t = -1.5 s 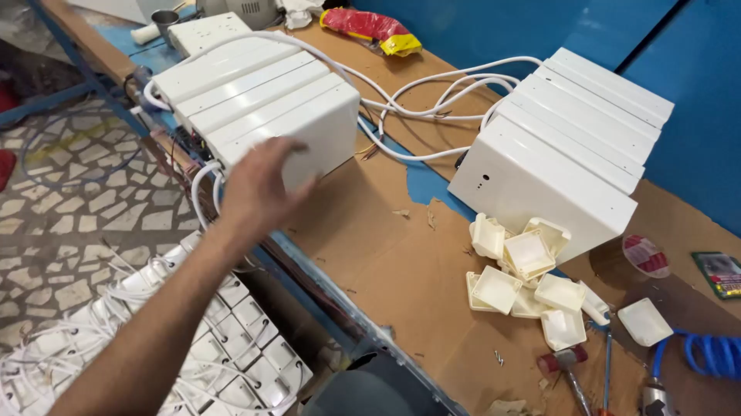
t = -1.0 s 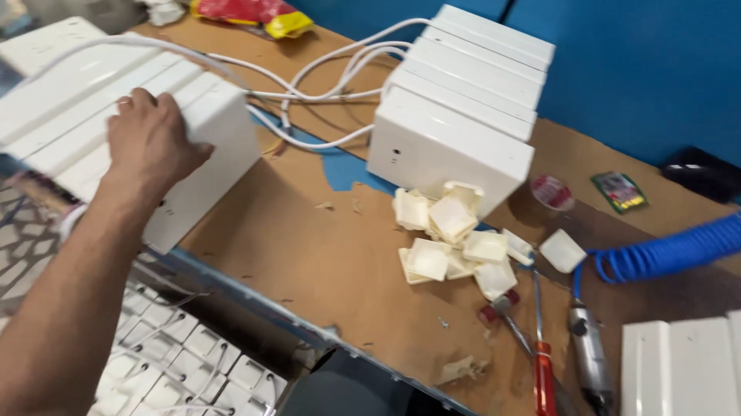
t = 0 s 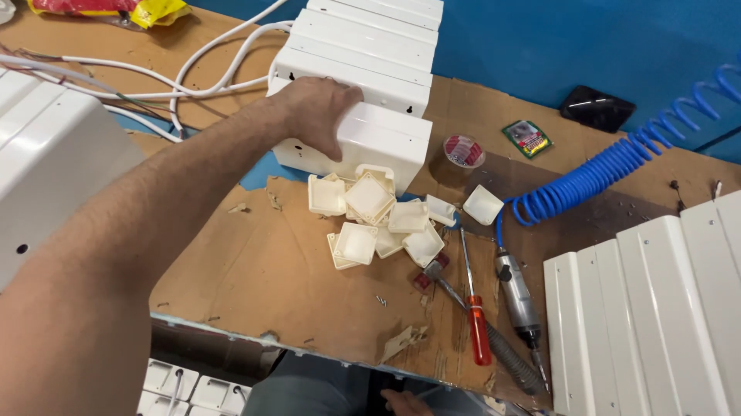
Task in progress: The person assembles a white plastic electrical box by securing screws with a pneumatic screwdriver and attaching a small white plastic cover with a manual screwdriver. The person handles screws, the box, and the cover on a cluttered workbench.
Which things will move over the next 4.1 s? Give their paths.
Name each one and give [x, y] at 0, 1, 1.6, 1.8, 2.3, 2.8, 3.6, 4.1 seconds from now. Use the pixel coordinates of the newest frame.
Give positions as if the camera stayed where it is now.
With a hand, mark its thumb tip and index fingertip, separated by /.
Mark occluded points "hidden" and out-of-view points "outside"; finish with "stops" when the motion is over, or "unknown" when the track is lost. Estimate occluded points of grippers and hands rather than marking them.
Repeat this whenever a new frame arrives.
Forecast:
white electrical box with cable: [353, 139] [269, 247] [302, 238] [305, 233] [295, 243] [292, 244] [303, 278] [304, 275]
left hand: [333, 159]/[350, 104] [271, 278]/[283, 209] [306, 267]/[309, 201] [311, 259]/[311, 195] [297, 274]/[298, 207] [299, 279]/[300, 208] [298, 318]/[316, 238] [362, 229]/[364, 216]

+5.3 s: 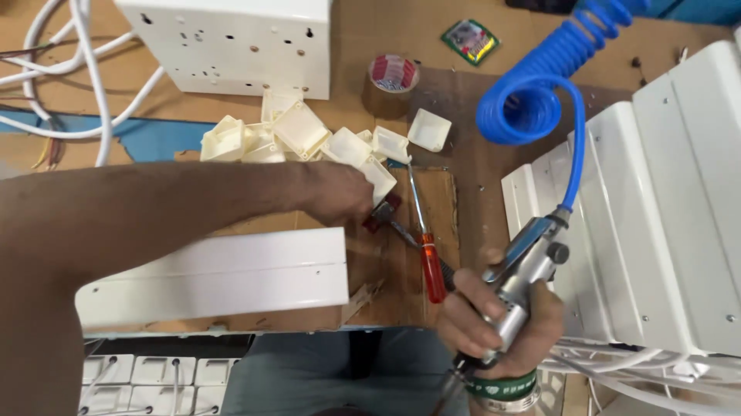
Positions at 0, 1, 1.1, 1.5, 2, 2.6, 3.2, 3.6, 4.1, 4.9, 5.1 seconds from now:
white electrical box with cable: [214, 281] [214, 281] [214, 281] [214, 281] [214, 281] [214, 281] [211, 279] [219, 270] [221, 275] [234, 269] [227, 268]
silver pneumatic screwdriver with blue coiled hose: [515, 295] outside outside [408, 405] [406, 393] [428, 378] [325, 247] [288, 258] [275, 274] [259, 268] [268, 260]
small silver screw: hidden [321, 363] [345, 364] [343, 353] [349, 351] [335, 345] hidden hidden hidden hidden hidden
left hand: [341, 213]/[344, 213] [296, 388]/[310, 373] [296, 393]/[315, 372] [295, 375]/[318, 372] [303, 371]/[327, 369] [300, 378]/[296, 364] [307, 292]/[287, 287] [316, 321]/[275, 258] [302, 310]/[293, 287] [291, 299]/[285, 288] [260, 310]/[270, 263]
right hand: [550, 288]/[498, 262] outside/[456, 384] outside/[447, 378] outside/[402, 323] [403, 398]/[389, 308] [420, 385]/[419, 296] [252, 250]/[288, 180] [220, 260]/[260, 189] [213, 284]/[251, 208] [210, 271]/[243, 226] [220, 271]/[247, 226]

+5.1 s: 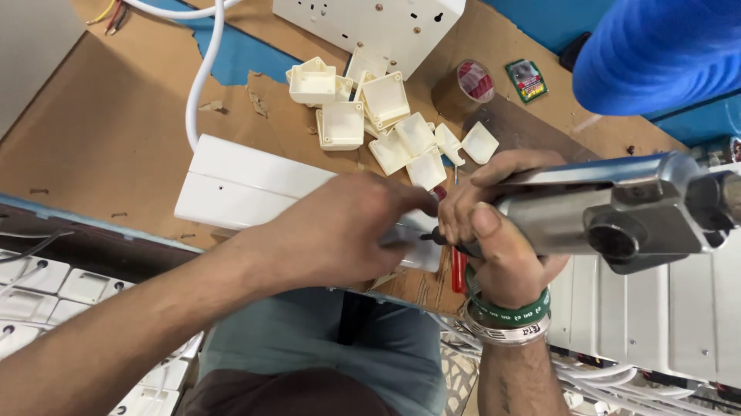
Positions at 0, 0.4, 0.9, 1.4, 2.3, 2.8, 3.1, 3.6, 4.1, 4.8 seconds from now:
silver pneumatic screwdriver with blue coiled hose: [573, 217] [579, 224] [557, 272] [469, 320] [434, 324] [427, 323] [418, 324] [285, 101] [225, 25] [223, 35]
small silver screw: hidden hidden hidden hidden [269, 313] [274, 315] [270, 305] [175, 197] [165, 167] [164, 164]
left hand: [407, 251]/[433, 213] [263, 260]/[276, 248] [217, 310]/[236, 293] [214, 308]/[246, 286] [258, 320]/[283, 307] [261, 321]/[278, 305] [251, 316]/[267, 295] [195, 204]/[108, 133] [184, 175]/[81, 95] [182, 166]/[81, 90]
right hand: [483, 208]/[492, 179] [486, 215]/[498, 175] [558, 297]/[574, 273] [491, 340]/[477, 330] [433, 322]/[438, 269] [416, 314]/[424, 259] [399, 322]/[407, 263] [220, 86]/[225, 6] [163, 41]/outside [138, 59]/[163, 42]

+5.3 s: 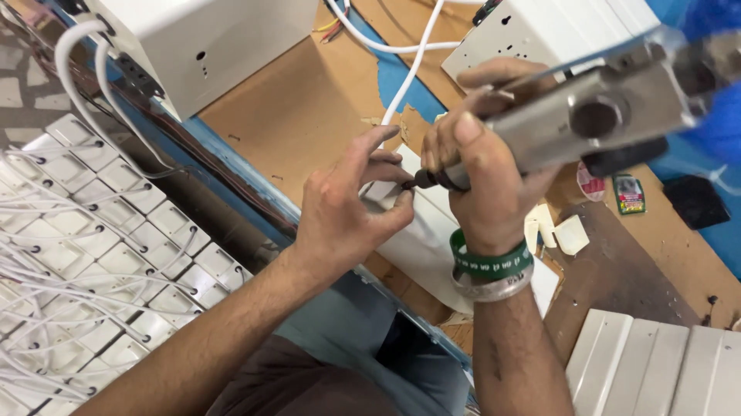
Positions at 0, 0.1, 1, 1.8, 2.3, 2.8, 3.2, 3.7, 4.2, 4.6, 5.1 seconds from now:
white electrical box with cable: [434, 237] [434, 240] [462, 303] [476, 266] [494, 255] [481, 247] stops
silver pneumatic screwdriver with blue coiled hose: [556, 125] [582, 134] [562, 330] [547, 344] stops
left hand: [409, 193]/[394, 123] [410, 194]/[395, 125] [416, 236]/[422, 207] [382, 271]/[390, 203] [342, 151]/[325, 111] [426, 231]/[427, 188] [321, 249]/[310, 219] [355, 278]/[359, 266] [420, 345]/[436, 360] [255, 300]/[261, 298] [275, 148]/[272, 133]
right hand: [462, 118]/[474, 94] [494, 107]/[511, 72] [561, 334]/[588, 335] [485, 346]/[558, 293] [487, 326]/[543, 288] [606, 208]/[606, 200] [569, 201]/[565, 190] [620, 190]/[629, 186] [425, 398]/[426, 377] [414, 380]/[421, 349] [390, 393]/[394, 351]

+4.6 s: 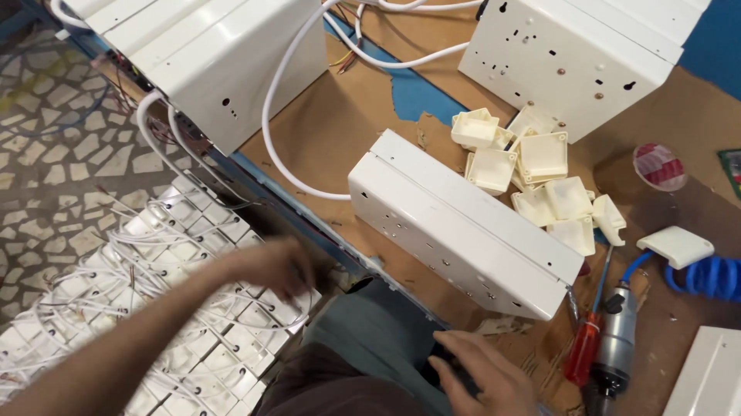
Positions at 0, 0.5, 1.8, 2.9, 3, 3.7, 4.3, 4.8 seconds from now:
white electrical box with cable: [463, 225] [463, 225] [463, 225] [463, 225] [463, 225] [463, 225] [463, 225] [458, 203]
silver pneumatic screwdriver with blue coiled hose: [616, 341] [616, 341] [654, 340] hidden hidden hidden outside outside
bunch of small silver screws: hidden [302, 157] [331, 162] stops
small silver screw: hidden hidden hidden [448, 337] [470, 336] [490, 355] [514, 372] [589, 289]
left hand: [301, 293]/[308, 292] [309, 167]/[306, 156] [282, 175]/[279, 167] [439, 341]/[446, 329] [466, 342]/[475, 330] [487, 357]/[498, 349] [505, 365]/[520, 358] [559, 326]/[573, 204]
right hand: [437, 364]/[442, 333] [418, 378]/[422, 338] [666, 340]/[652, 343] unknown

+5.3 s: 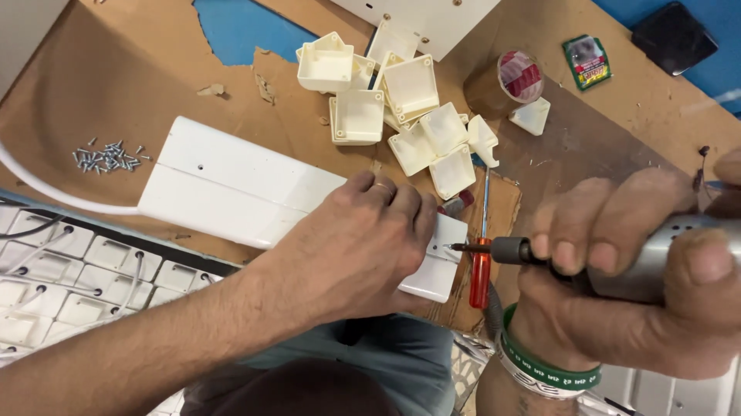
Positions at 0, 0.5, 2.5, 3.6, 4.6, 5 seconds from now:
white electrical box with cable: [301, 208] [301, 204] [241, 312] [241, 312] [241, 312] [226, 292]
silver pneumatic screwdriver with blue coiled hose: [654, 260] [631, 231] hidden outside [365, 151] [286, 55]
small silver screw: hidden hidden hidden [270, 375] [178, 238] [173, 201]
left hand: [411, 303]/[397, 206] [413, 294]/[389, 214] [81, 174]/[79, 162] [251, 391]/[259, 364] [203, 257]/[102, 170] [197, 221]/[87, 141]
right hand: [534, 290]/[671, 238] [620, 230]/[620, 155] unknown

